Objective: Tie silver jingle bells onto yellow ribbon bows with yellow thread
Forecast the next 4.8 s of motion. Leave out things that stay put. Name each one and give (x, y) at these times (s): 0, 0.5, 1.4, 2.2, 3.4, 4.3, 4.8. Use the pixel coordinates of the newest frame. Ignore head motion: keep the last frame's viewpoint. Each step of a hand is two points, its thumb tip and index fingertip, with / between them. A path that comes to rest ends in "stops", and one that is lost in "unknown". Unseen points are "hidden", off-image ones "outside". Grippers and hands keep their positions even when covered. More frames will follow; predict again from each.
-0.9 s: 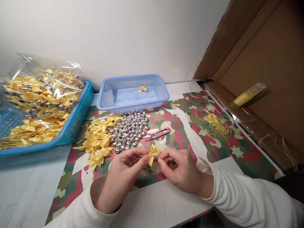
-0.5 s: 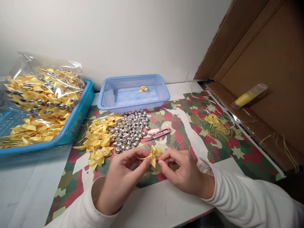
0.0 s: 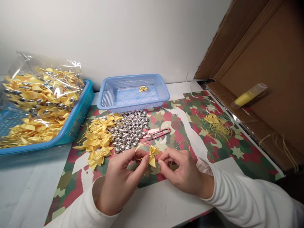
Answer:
yellow ribbon bow with bell and thread: (153, 155) (153, 154) (152, 152) (152, 152) (150, 148) (149, 147) (138, 145)
left hand: (148, 156)/(149, 162) (147, 157)/(146, 164) (147, 159)/(148, 163) (147, 160)/(149, 162) (152, 153)/(150, 160) (143, 151)/(145, 155) (134, 148)/(137, 148)
right hand: (161, 163)/(161, 167) (161, 162)/(160, 166) (160, 163)/(161, 167) (159, 163)/(161, 165) (154, 157)/(152, 161) (162, 149)/(159, 146) (159, 171)/(158, 176)

